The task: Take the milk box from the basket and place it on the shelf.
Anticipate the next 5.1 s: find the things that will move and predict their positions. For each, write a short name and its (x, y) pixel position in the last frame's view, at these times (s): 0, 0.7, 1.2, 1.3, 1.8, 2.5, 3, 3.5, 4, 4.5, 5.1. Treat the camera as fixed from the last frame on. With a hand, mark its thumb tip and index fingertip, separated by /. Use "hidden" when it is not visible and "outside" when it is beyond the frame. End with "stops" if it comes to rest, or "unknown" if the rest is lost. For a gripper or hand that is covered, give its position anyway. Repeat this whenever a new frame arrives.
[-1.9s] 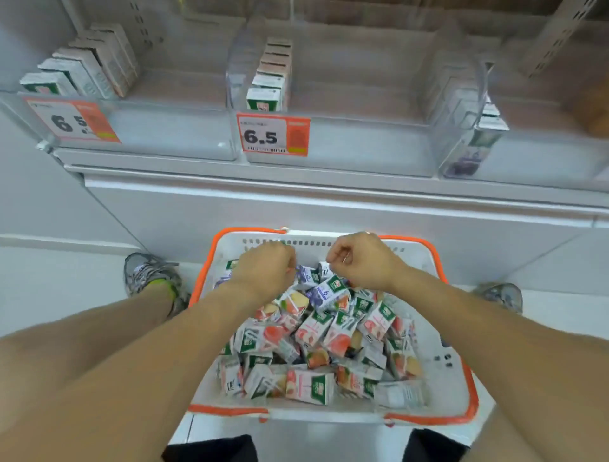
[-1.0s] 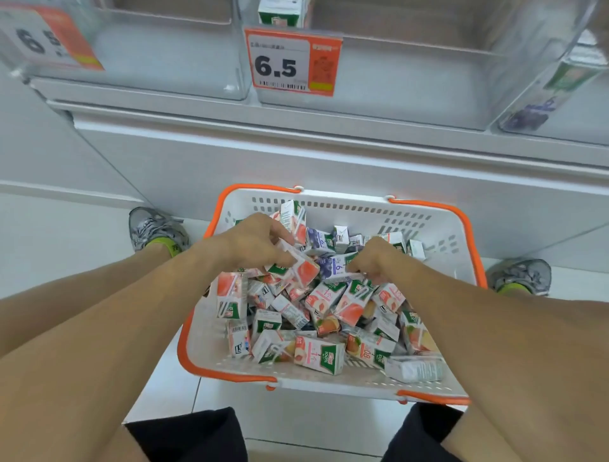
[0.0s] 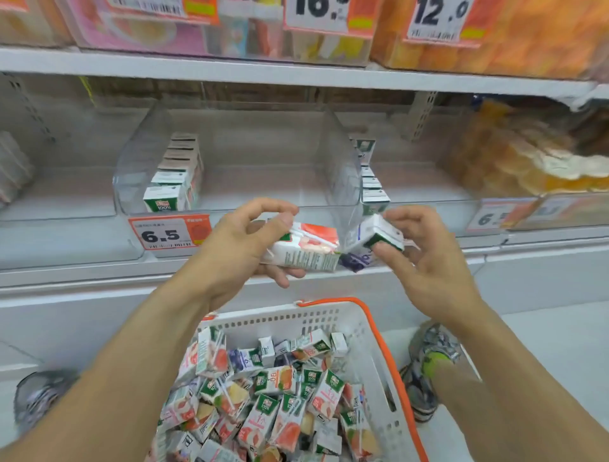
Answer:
white and pink peach drink carton: (304, 247) (309, 177) (270, 194) (261, 204) (135, 272) outside outside outside outside stops
white and purple grape drink carton: (371, 242) (371, 148) (351, 144) stops
left hand: (291, 218)/(298, 218) (317, 159)/(304, 169) (278, 167)/(283, 180) (278, 175)/(278, 181) (140, 227)/(152, 229) outside outside outside outside (178, 422)/(179, 390) (161, 457)/(159, 424)
right hand: (375, 245)/(387, 219) (375, 153)/(378, 139) (383, 141)/(375, 136) (355, 169)/(352, 158) (166, 251)/(170, 226) outside outside outside outside (241, 400)/(237, 392) (221, 428)/(244, 399)

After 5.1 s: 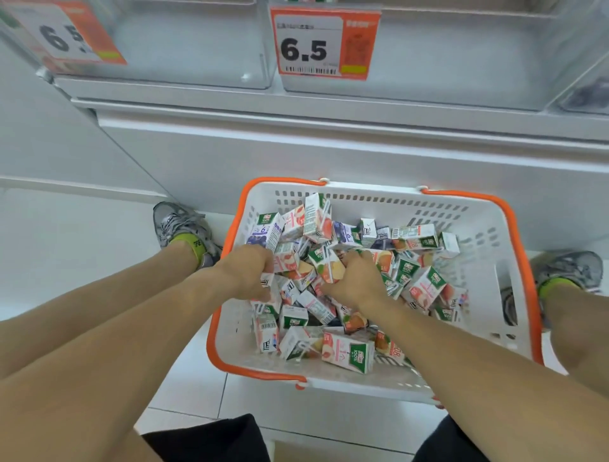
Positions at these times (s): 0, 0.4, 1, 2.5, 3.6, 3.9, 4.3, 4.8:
white and pink peach drink carton: hidden hidden (324, 314) (277, 96) (263, 72) (208, 44) outside outside
white orange-juice carton: hidden hidden (355, 292) (409, 96) (314, 17) hidden hidden hidden
left hand: (271, 292)/(269, 267) (301, 272)/(297, 249) (331, 316)/(314, 297) (269, 106)/(300, 100) (255, 58)/(239, 39) (194, 25)/outside (52, 7)/outside (106, 15)/outside
right hand: (320, 286)/(341, 270) (344, 288)/(362, 263) (349, 323)/(357, 301) (450, 96)/(463, 55) outside (202, 20)/outside outside outside

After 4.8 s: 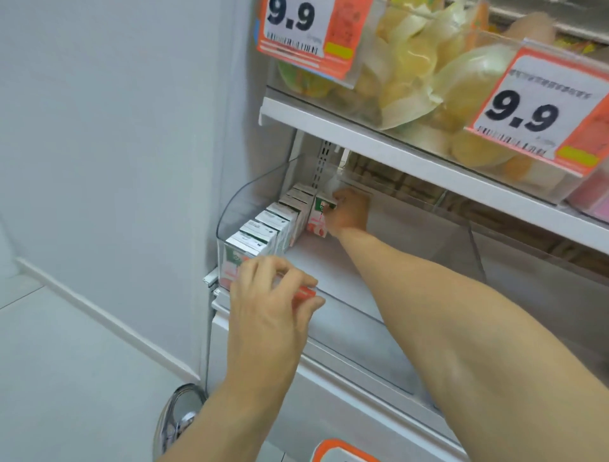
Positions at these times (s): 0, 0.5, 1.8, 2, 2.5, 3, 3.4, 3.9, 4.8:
white orange-juice carton: hidden hidden hidden hidden outside outside outside outside (450, 436)
left hand: (319, 301)/(310, 286) (357, 331)/(347, 317) outside outside outside outside outside outside (485, 455)/(490, 420)
right hand: (329, 210)/(331, 197) (391, 272)/(406, 253) outside outside outside outside outside outside outside

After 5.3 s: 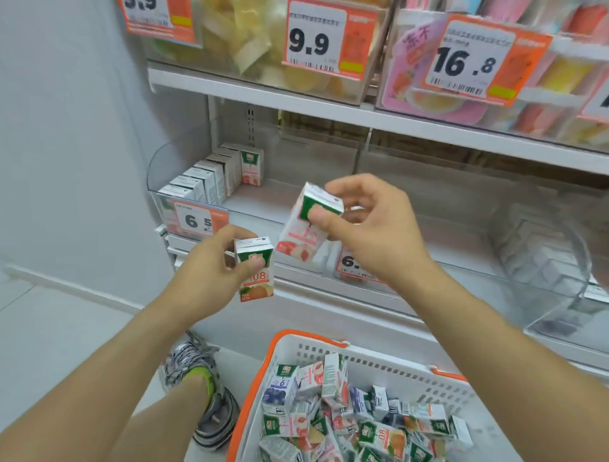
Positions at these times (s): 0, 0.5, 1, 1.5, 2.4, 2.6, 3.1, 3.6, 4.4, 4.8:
white and pink peach drink carton: (309, 224) (243, 169) stops
white orange-juice carton: (255, 270) (204, 256) (268, 264) (429, 221) (388, 200) stops
white and pink peach drink carton: outside outside outside outside outside outside outside outside outside (403, 455)
white and pink peach drink carton: outside outside outside outside outside outside outside outside outside (460, 449)
left hand: (261, 258)/(258, 242) (204, 248)/(202, 230) (270, 236)/(264, 232) (370, 237)/(350, 193) (370, 249)/(355, 212) (421, 301)/(420, 293) outside/(326, 443) outside/(348, 450) outside outside/(392, 449)
right hand: (310, 215)/(326, 194) (245, 165)/(250, 157) (280, 220)/(270, 209) (439, 221)/(455, 200) (426, 199)/(425, 192) (459, 284)/(471, 282) outside outside outside (456, 458)/(466, 414)

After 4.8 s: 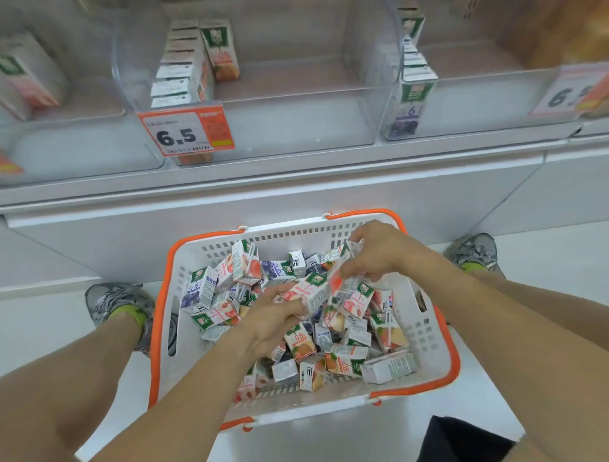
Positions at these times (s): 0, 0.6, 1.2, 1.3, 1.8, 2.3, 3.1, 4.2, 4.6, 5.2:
white and pink peach drink carton: (304, 291) (267, 216) (268, 192) (261, 193) (233, 213) (110, 205) outside (4, 69) stops
white and pink peach drink carton: (341, 267) (316, 215) (293, 212) (292, 209) (258, 187) (137, 172) outside (7, 103) stops
left hand: (307, 315)/(300, 292) (258, 227)/(270, 214) (281, 196)/(276, 196) (285, 212)/(275, 193) (256, 183)/(274, 193) (108, 163)/(148, 148) outside outside (235, 304)/(239, 308) (243, 365)/(251, 340)
right hand: (335, 274)/(350, 239) (299, 182)/(312, 210) (278, 172)/(290, 213) (275, 169)/(285, 212) (272, 177)/(264, 194) (134, 163)/(152, 130) outside outside (269, 279)/(269, 278) (321, 370)/(297, 356)

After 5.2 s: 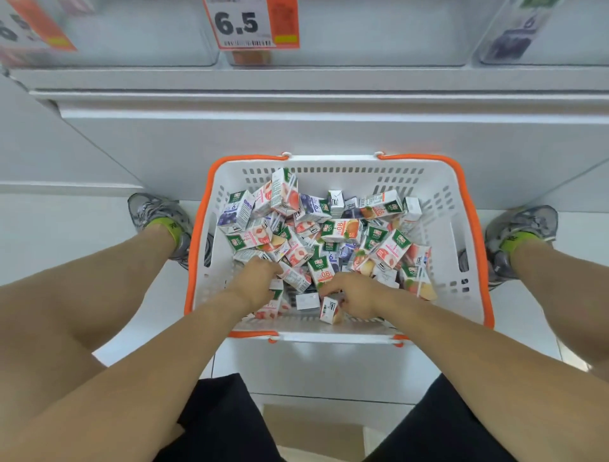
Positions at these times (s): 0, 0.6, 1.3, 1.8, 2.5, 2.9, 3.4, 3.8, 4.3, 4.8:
white and pink peach drink carton: (270, 299) (291, 263) (286, 174) (244, 104) (199, 4) (199, 17) (199, 40) outside outside outside
white orange-juice carton: (331, 310) (328, 259) (314, 124) (295, 60) outside outside outside stops
left hand: (270, 289)/(280, 268) (289, 259)/(283, 240) (285, 140)/(296, 148) (294, 86)/(293, 54) outside outside outside outside (38, 2)/outside (37, 4)/outside
right hand: (344, 308)/(322, 292) (325, 269)/(338, 249) (321, 164)/(326, 117) (313, 52)/outside outside outside outside outside outside outside

